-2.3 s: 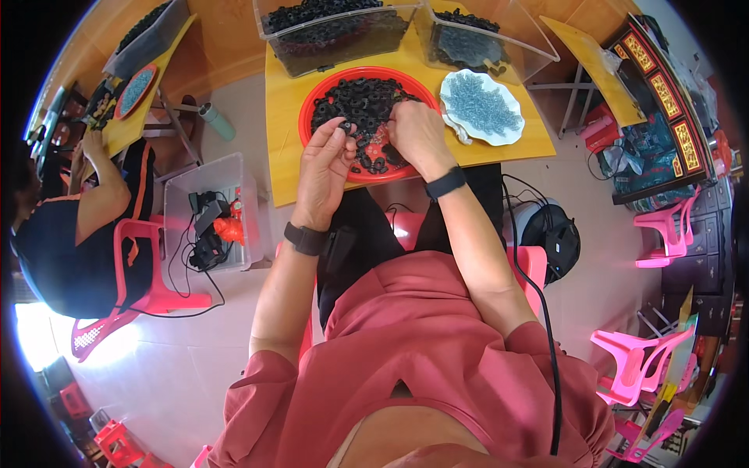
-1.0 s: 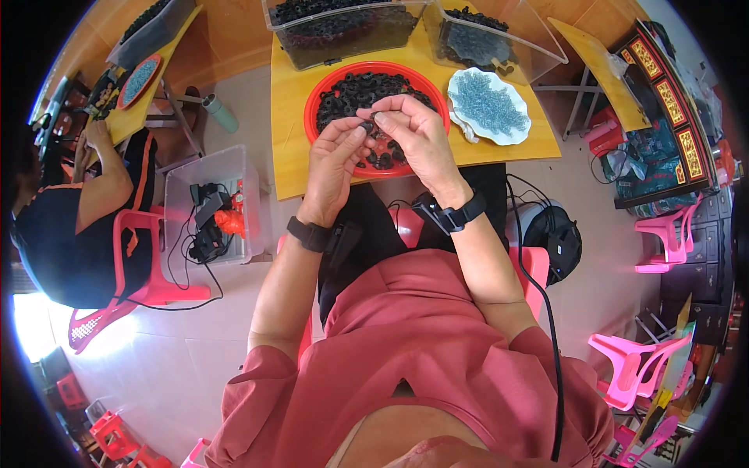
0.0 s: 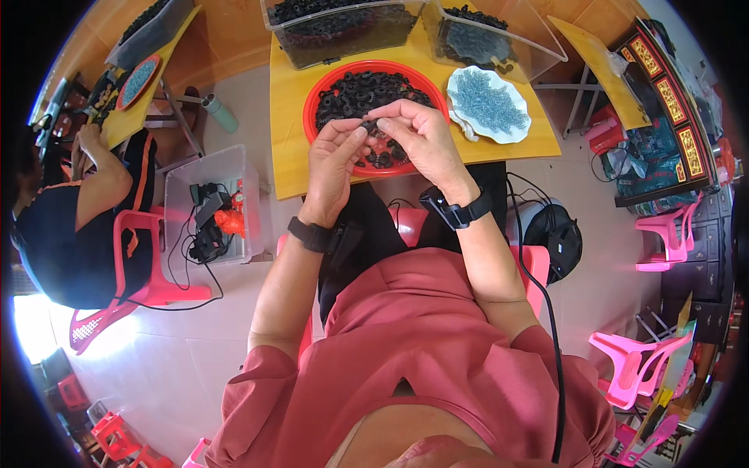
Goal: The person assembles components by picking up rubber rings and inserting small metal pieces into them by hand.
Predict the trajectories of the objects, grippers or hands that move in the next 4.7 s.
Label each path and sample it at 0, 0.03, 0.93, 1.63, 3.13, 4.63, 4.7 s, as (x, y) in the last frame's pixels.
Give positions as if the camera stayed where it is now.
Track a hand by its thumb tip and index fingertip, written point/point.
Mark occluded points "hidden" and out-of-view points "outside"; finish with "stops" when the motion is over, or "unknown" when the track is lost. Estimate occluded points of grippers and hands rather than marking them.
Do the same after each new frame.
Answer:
black rubber ring: (370, 126) (370, 126) (368, 130) (374, 129) (375, 141) stops
left hand: (358, 131)/(359, 122) (358, 131)/(359, 123) (360, 134)/(358, 128) (368, 138)/(367, 124) (370, 144)/(373, 137) stops
right hand: (381, 122)/(371, 117) (380, 122)/(370, 117) (376, 122)/(371, 116) (388, 128)/(387, 130) (387, 145)/(386, 141) (390, 142)/(382, 149) (390, 142)/(383, 150)

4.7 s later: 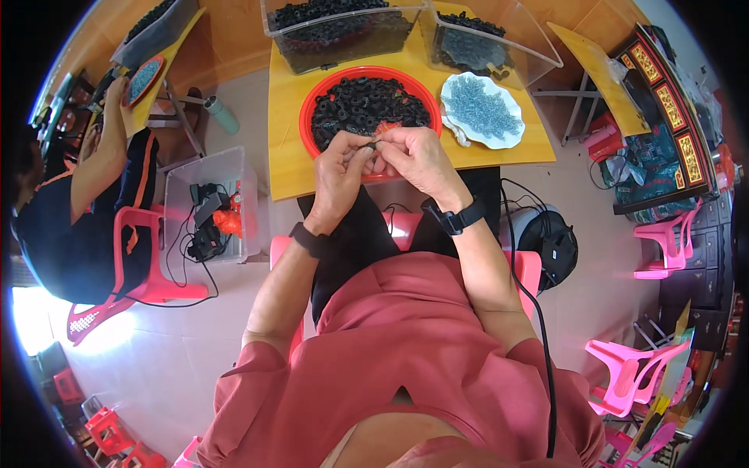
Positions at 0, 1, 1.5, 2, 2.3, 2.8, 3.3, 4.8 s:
left hand: (368, 149)/(370, 142) (358, 137)/(365, 131) (344, 129)/(360, 134) (345, 129)/(358, 140) (350, 132)/(360, 134) (364, 141)/(368, 137) stops
right hand: (383, 146)/(376, 155) (384, 133)/(374, 130) (371, 142)/(367, 139) (372, 144)/(365, 141) (374, 142)/(368, 141) (383, 142)/(377, 145) (377, 142)/(373, 147) (365, 153)/(373, 131)

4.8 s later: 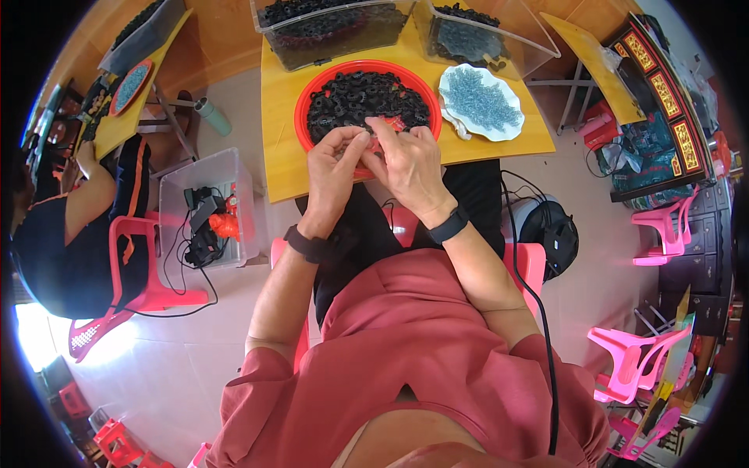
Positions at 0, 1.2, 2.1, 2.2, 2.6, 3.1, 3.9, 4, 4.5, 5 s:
left hand: (364, 137)/(367, 134) (370, 141)/(373, 143) (364, 142)/(374, 137) (364, 142)/(375, 137) (338, 125)/(345, 118) (346, 128)/(349, 119) outside outside (230, 201)/(238, 214) (267, 247)/(271, 252)
right hand: (364, 150)/(372, 127) (357, 157)/(384, 148) (353, 158)/(378, 151) (352, 159)/(378, 151) (344, 210)/(376, 201) (369, 108)/(373, 137) (389, 125)/(387, 155) (394, 131)/(372, 151) (385, 395)/(352, 338) (481, 402)/(481, 363)

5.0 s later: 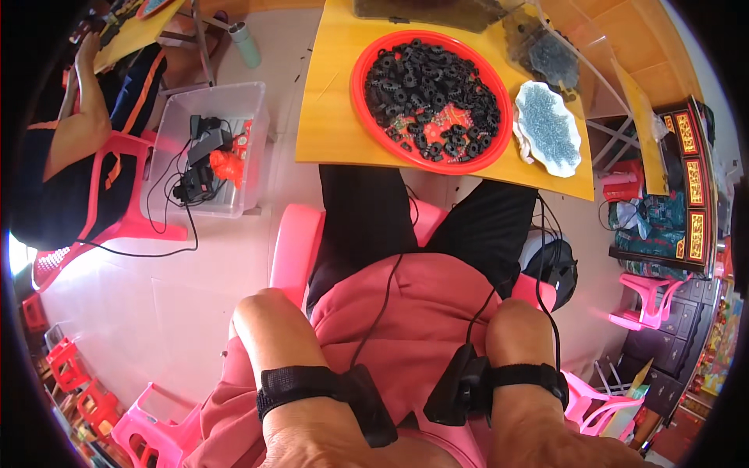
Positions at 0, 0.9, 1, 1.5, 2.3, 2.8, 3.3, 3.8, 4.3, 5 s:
left hand: (349, 283)/(351, 290) (354, 437)/(338, 431) (321, 443)/(299, 432) outside unknown
right hand: (512, 459)/(526, 427) outside/(573, 447) outside/(567, 465) unknown

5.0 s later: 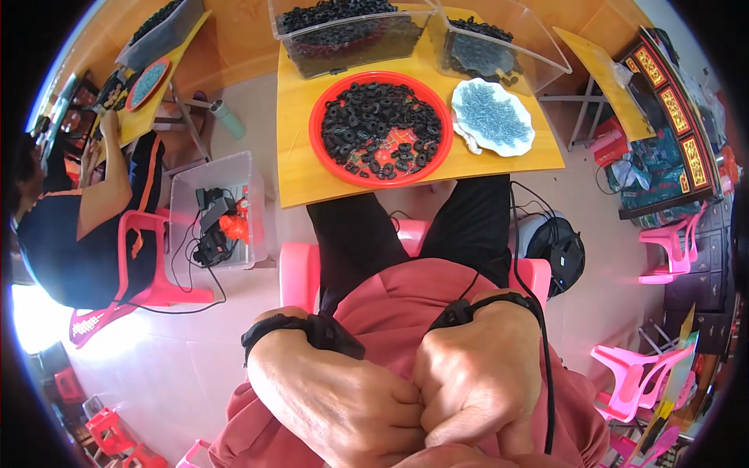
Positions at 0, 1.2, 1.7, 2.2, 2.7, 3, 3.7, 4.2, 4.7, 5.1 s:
left hand: (371, 445)/(367, 438) outside/(383, 459) (368, 467)/(392, 419) outside/(414, 448) (331, 454)/(352, 439) (315, 443)/(336, 429) (379, 462)/(377, 434) (365, 127)/(363, 120) (353, 149)/(348, 137) (362, 131)/(355, 120)
right hand: outside/(427, 445) (468, 437)/(461, 433) (469, 448)/(453, 440) outside/(450, 458) (458, 462)/(443, 413) (411, 463)/(402, 401) outside/(490, 434) (420, 120)/(419, 122) (395, 126)/(389, 108) (395, 125)/(398, 113)

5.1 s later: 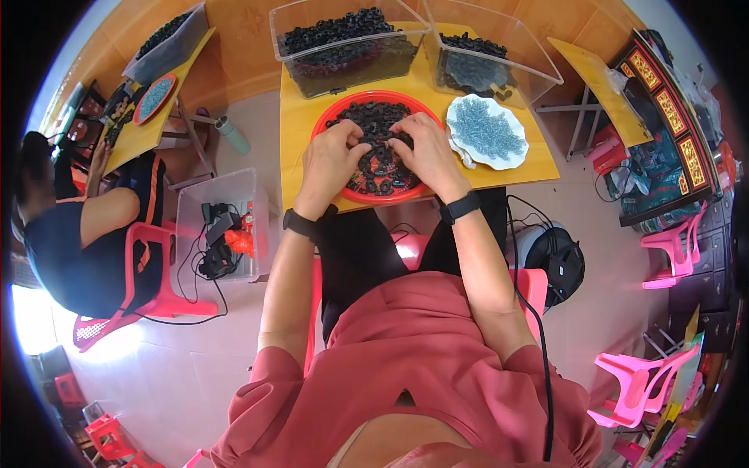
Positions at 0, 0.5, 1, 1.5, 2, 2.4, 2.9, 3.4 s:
left hand: (361, 150)/(354, 139) (357, 134)/(359, 125) (354, 152)/(355, 141) (367, 158)/(370, 144) (366, 161)/(369, 146) (367, 159)/(368, 143) (367, 159)/(368, 141) (353, 145)/(353, 131)
right hand: (392, 144)/(395, 132) (414, 136)/(418, 128) (415, 144)/(414, 141) (404, 152)/(408, 150) (389, 152)/(386, 144) (390, 151)/(383, 132) (388, 152)/(380, 122) (423, 142)/(423, 138)

